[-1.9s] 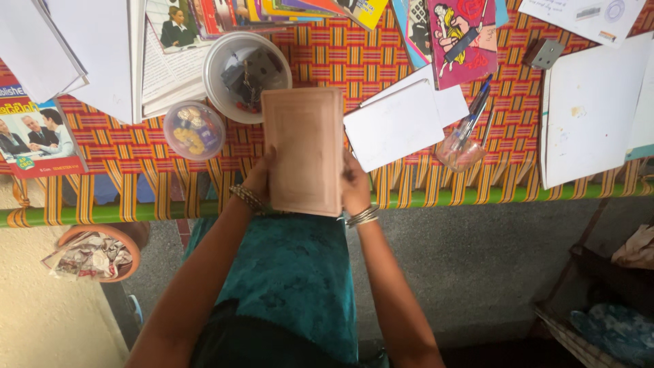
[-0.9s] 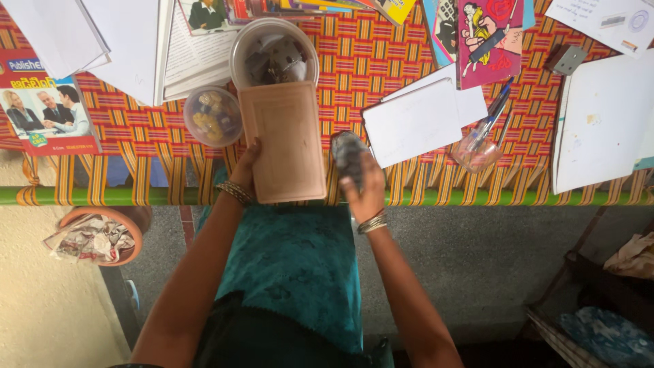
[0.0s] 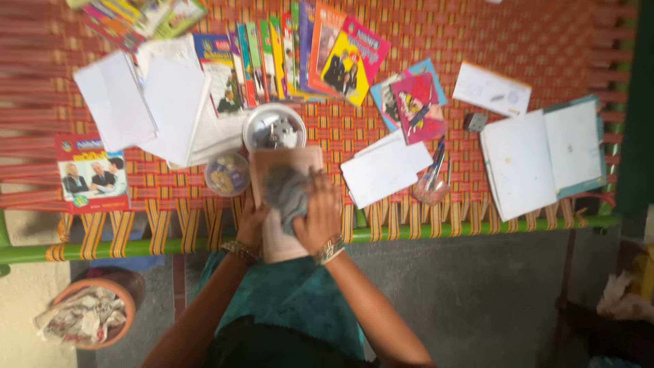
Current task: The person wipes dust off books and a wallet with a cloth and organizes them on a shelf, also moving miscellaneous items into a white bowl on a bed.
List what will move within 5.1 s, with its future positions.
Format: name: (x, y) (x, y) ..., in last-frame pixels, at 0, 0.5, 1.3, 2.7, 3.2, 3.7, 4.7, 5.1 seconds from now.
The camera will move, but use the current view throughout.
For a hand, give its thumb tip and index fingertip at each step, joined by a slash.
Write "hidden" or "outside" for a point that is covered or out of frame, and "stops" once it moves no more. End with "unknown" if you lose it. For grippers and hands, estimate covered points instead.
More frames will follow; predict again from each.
pale pink rectangular box: (288, 202) (261, 351) outside outside hidden hidden hidden hidden
grey striped cloth: (287, 194) outside outside outside outside hidden hidden hidden
left hand: (267, 204)/(261, 188) (226, 323)/(249, 304) outside outside outside unknown
right hand: (300, 216)/(303, 180) outside outside outside outside unknown

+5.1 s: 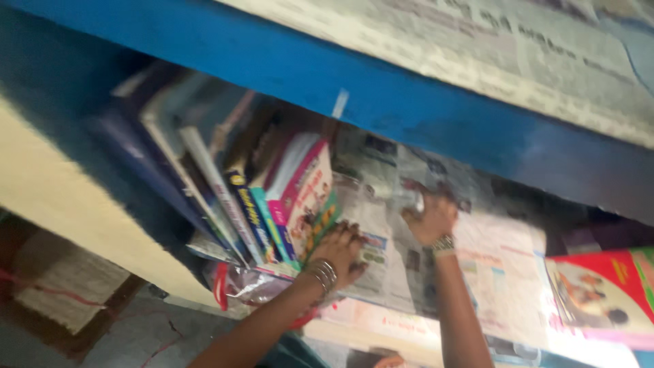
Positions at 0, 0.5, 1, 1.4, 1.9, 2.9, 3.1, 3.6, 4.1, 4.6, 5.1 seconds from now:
pale pink rectangular box: (328, 114) (326, 136) hidden hidden hidden hidden hidden hidden hidden hidden hidden
grey striped cloth: (455, 295) (465, 339) outside outside outside outside outside outside hidden hidden hidden
left hand: (365, 265)/(361, 235) (412, 329)/(414, 296) outside outside outside outside outside outside outside unknown
right hand: (403, 212)/(421, 187) (496, 335)/(500, 330) outside outside outside outside outside outside unknown

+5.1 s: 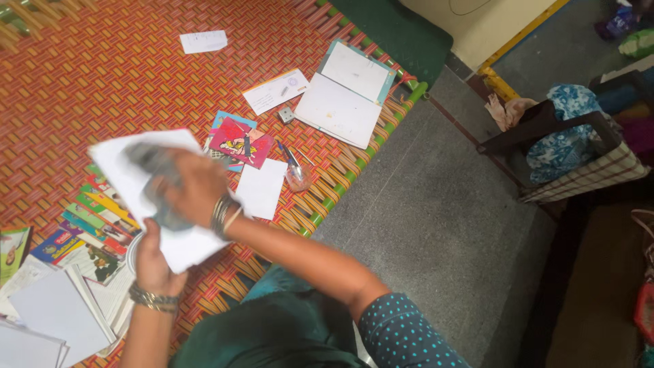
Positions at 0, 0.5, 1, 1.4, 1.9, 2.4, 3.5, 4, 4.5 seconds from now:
grey striped cloth: (158, 182) (222, 152) (154, 168) (121, 272) (142, 288) (158, 288) (177, 211) (237, 199) (214, 202)
white notebook: (163, 199) (169, 188) (153, 229) (166, 214) (120, 228) (141, 226) hidden (191, 230) (191, 223)
left hand: (151, 218)/(165, 202) (151, 213)/(147, 191) (158, 196)/(160, 178) (164, 222)/(171, 204) (159, 203)/(157, 186) (169, 210)/(171, 194) (212, 217)/(201, 202) (209, 231)/(208, 213) (212, 217)/(200, 207)
right hand: (156, 193)/(168, 161) (206, 156)/(196, 140) (162, 186)/(177, 151) (130, 284)/(119, 227) (167, 284)/(125, 258) (179, 290)/(136, 266) (188, 219)/(195, 175) (258, 196)/(268, 177) (215, 217)/(227, 187)

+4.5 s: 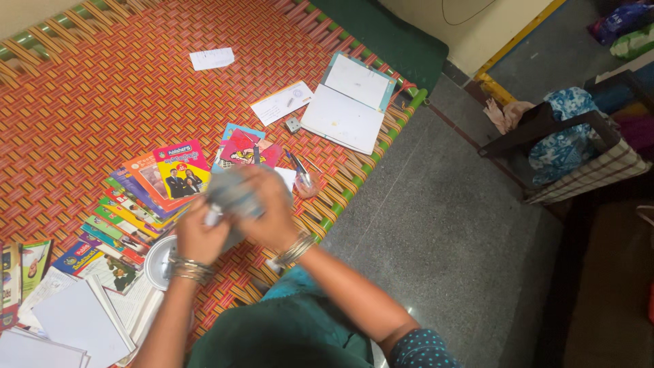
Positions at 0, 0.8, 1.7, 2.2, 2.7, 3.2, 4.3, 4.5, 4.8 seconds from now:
grey striped cloth: (233, 197) (216, 189) (250, 229) (250, 209) (246, 173) (310, 259) (318, 239) stops
white notebook: (212, 218) (240, 184) (221, 221) (228, 231) (237, 223) (239, 238) (264, 249) stops
left hand: (228, 213)/(217, 204) (204, 198)/(196, 184) (205, 195)/(191, 192) (232, 215)/(239, 203) (224, 209)/(198, 206) (215, 226)/(208, 228) (309, 217)/(305, 216) (293, 218)/(285, 206) (296, 216)/(287, 217)
right hand: (234, 212)/(245, 182) (207, 223)/(212, 189) (245, 255)/(244, 221) (245, 222)/(251, 199) (238, 191)/(246, 170) (300, 253)/(298, 245) (314, 229)/(320, 224) (316, 228)/(327, 224) (317, 224)/(322, 221)

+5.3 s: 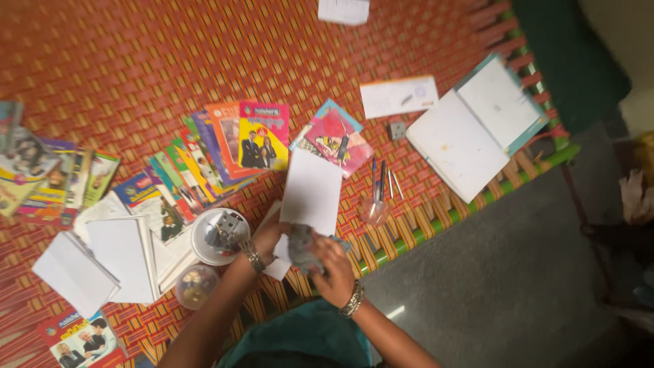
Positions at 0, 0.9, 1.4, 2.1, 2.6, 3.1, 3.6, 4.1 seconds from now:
grey striped cloth: (308, 248) (380, 234) (407, 188) (422, 173) (367, 308) (402, 293) (431, 281) (419, 279)
white notebook: (310, 199) outside outside outside (344, 333) (343, 351) (364, 363) (314, 301)
left hand: (294, 230)/(303, 210) (308, 272)/(330, 246) (328, 264)/(345, 233) (332, 275)/(347, 235) (302, 215)/(315, 183) (326, 238)/(300, 198) (328, 244)/(316, 217) (304, 228)/(296, 204)
right hand: (312, 267)/(311, 239) (360, 224)/(390, 194) (386, 182)/(414, 153) (409, 165)/(423, 142) (352, 288)/(356, 223) (356, 236)/(343, 205) (411, 277)/(410, 232) (376, 284)/(416, 246)

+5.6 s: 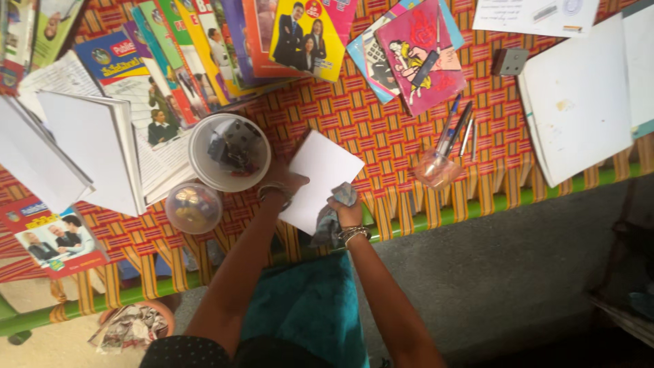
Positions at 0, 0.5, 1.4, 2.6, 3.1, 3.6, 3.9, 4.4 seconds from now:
grey striped cloth: (333, 215) (352, 196) (252, 314) stops
white notebook: (320, 181) (284, 229) outside outside outside outside outside outside
left hand: (309, 181)/(295, 162) (277, 226)/(260, 194) outside outside outside outside outside outside
right hand: (330, 200)/(337, 190) (345, 206)/(372, 184) outside outside outside outside outside outside

